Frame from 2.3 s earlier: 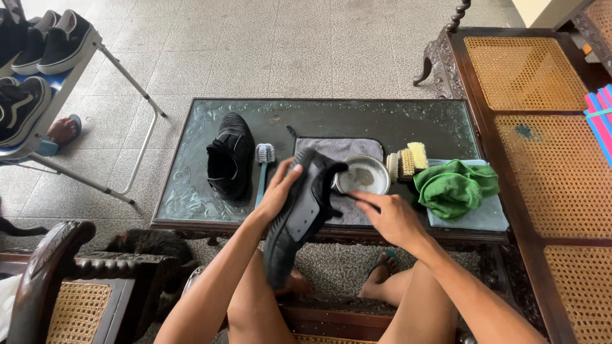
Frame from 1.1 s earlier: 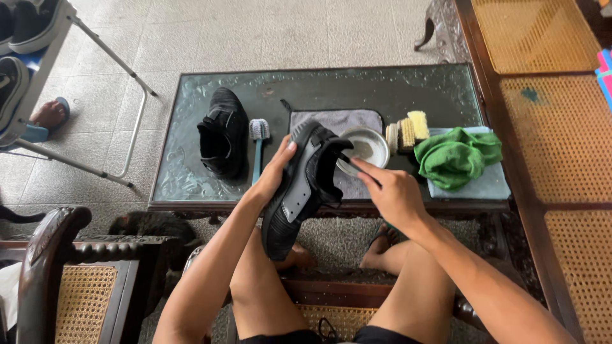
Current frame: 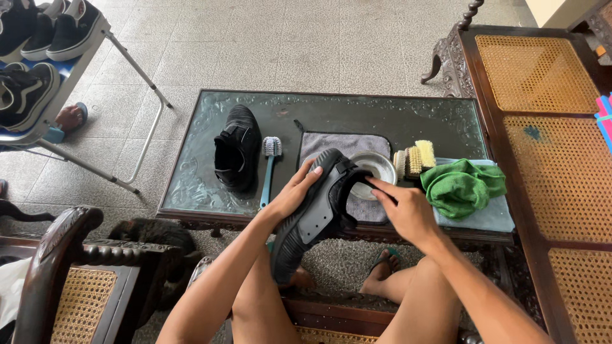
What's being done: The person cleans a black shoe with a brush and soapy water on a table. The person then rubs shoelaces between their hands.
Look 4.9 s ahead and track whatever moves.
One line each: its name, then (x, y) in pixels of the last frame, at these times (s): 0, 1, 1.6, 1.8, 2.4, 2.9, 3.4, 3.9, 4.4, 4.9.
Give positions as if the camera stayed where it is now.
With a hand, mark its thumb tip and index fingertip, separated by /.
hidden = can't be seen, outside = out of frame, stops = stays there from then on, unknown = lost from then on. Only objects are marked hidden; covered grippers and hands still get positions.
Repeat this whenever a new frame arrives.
black shoe with grey side panel: (314, 210) (307, 207) (307, 199) (310, 205) (306, 202) (311, 200) stops
thin dark toothbrush: (366, 182) (356, 179) (344, 206) (355, 181) (360, 178) (343, 213) (362, 179) (347, 206) (360, 181) (348, 206)
left hand: (327, 170)/(329, 155) (313, 164)/(315, 154) (306, 159)/(306, 146) (317, 166)/(318, 152) (311, 161)/(316, 150) (312, 162)/(317, 146) (315, 168)/(318, 153) (309, 160)/(309, 146) (317, 169)/(318, 151) (313, 164)/(314, 148)
right hand: (374, 196)/(364, 181) (368, 198)/(356, 183) (350, 209)/(338, 196) (369, 201)/(356, 186) (373, 196)/(363, 180) (352, 216)/(340, 204) (375, 196)/(362, 186) (354, 213)/(341, 199) (373, 196)/(363, 184) (356, 211)/(343, 205)

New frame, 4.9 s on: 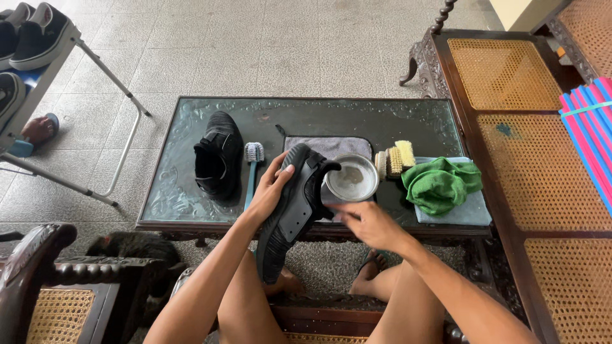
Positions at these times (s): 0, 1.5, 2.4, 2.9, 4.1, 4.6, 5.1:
black shoe with grey side panel: (294, 208) (291, 208) (296, 211) (290, 208) (277, 192) (100, 146) (167, 168)
thin dark toothbrush: (330, 209) (327, 211) (340, 189) (335, 190) (351, 181) (396, 155) (402, 158)
left hand: (294, 169)/(294, 152) (293, 167)/(298, 152) (304, 175)/(305, 156) (289, 164)/(290, 150) (263, 147)/(258, 134) (90, 167)/(59, 202) (185, 187)/(141, 198)
right hand: (338, 213)/(326, 208) (339, 221)/(330, 224) (349, 207)/(337, 196) (343, 206)/(331, 202) (366, 199)/(358, 192) (403, 173)/(404, 171) (408, 176)/(405, 171)

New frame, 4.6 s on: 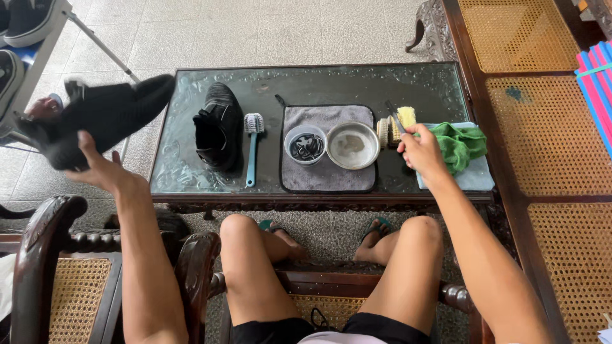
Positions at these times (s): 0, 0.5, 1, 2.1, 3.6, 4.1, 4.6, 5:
black shoe with grey side panel: (98, 117) (167, 139) (176, 130) stops
thin dark toothbrush: (396, 118) (403, 122) (396, 137) (391, 152) (371, 165) stops
black shoelaces: (306, 146) (306, 146) (306, 146) (313, 145) (295, 152) (293, 149) (292, 153) (299, 154)
left hand: (87, 134)/(63, 171) (185, 157)/(143, 168) (191, 161)/(169, 172) (306, 142)/(309, 140) (289, 142)/(296, 125) (283, 143)/(290, 133) (283, 145)/(292, 136) (290, 150)/(296, 137)
right hand: (402, 136)/(403, 135) (408, 140)/(406, 136) (407, 147)/(404, 145) (399, 163)/(397, 155) (296, 149)/(298, 148) (296, 163)/(296, 148) (304, 154)/(306, 153) (307, 152)/(306, 151)

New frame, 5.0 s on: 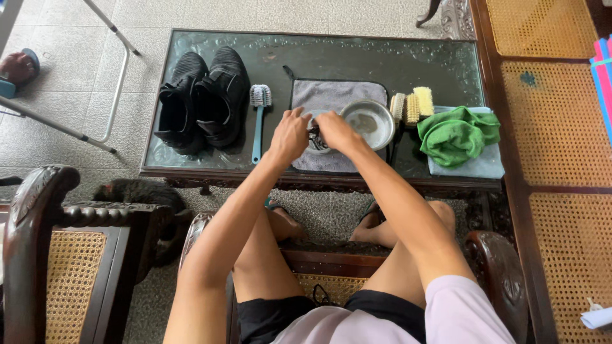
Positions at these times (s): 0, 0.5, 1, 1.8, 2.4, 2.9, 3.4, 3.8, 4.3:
right hand: (322, 134)/(320, 133) (315, 139)/(314, 137) (313, 150)/(311, 131) (316, 136)/(312, 134) (311, 131)/(314, 129) (312, 139)/(314, 136) (315, 142)/(315, 136) (320, 132)/(313, 128) (317, 124)/(318, 125)

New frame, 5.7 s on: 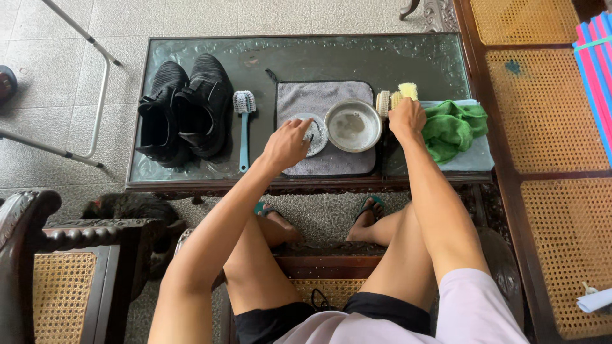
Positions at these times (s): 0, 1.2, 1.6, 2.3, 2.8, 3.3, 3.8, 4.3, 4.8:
black shoelaces: (309, 140) (314, 140) (303, 136) (298, 118) (302, 124) (306, 128) (302, 121) (305, 121) hidden
wooden brush with tan bristles: (396, 101) (396, 102) (400, 103) (386, 111) (304, 123) (311, 109) (312, 105) (316, 97) (303, 119)
left hand: (305, 141)/(310, 123) (305, 133)/(310, 116) (310, 139)/(293, 122) (300, 98)/(299, 107) (290, 116)/(297, 123) (293, 117)/(302, 122) (296, 107)/(306, 100) (295, 101)/(298, 94) (302, 106)/(302, 95)
right hand: (391, 113)/(402, 111) (394, 114)/(403, 112) (403, 106)/(406, 106) (376, 114)/(387, 96) (295, 125)/(294, 104) (308, 111)/(305, 91) (311, 105)/(311, 84) (314, 97)/(313, 75) (297, 117)/(294, 99)

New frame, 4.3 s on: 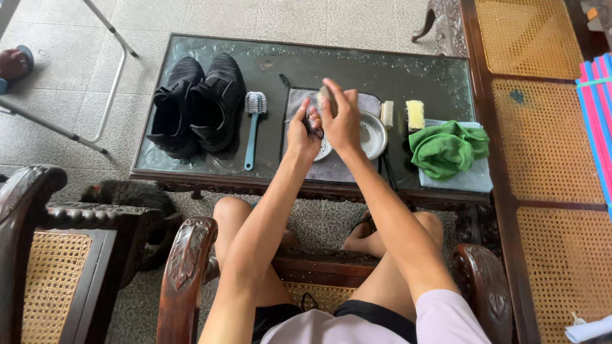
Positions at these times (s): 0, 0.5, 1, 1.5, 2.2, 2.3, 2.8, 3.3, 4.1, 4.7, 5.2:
wooden brush with tan bristles: (327, 101) (312, 120) (313, 124) (314, 120) (321, 111) (312, 119) (315, 126) (314, 120) (317, 128) (318, 120) (318, 120)
left hand: (304, 105)/(308, 99) (310, 110)/(312, 99) (310, 111)/(313, 102) (309, 115)/(313, 107) (315, 114)/(321, 109) (309, 108)/(315, 103) (312, 111)/(319, 108) (312, 112)/(320, 111) (310, 113)/(318, 112) (309, 118)/(317, 118) (311, 122)/(319, 121)
right hand: (325, 101)/(326, 81) (306, 118)/(305, 102) (308, 127)/(305, 111) (307, 121)/(305, 105) (320, 110)/(320, 94) (308, 120)/(306, 105) (307, 127)/(305, 113) (307, 123)/(307, 106) (311, 126)/(314, 113) (312, 121)/(314, 107) (314, 122)/(316, 107)

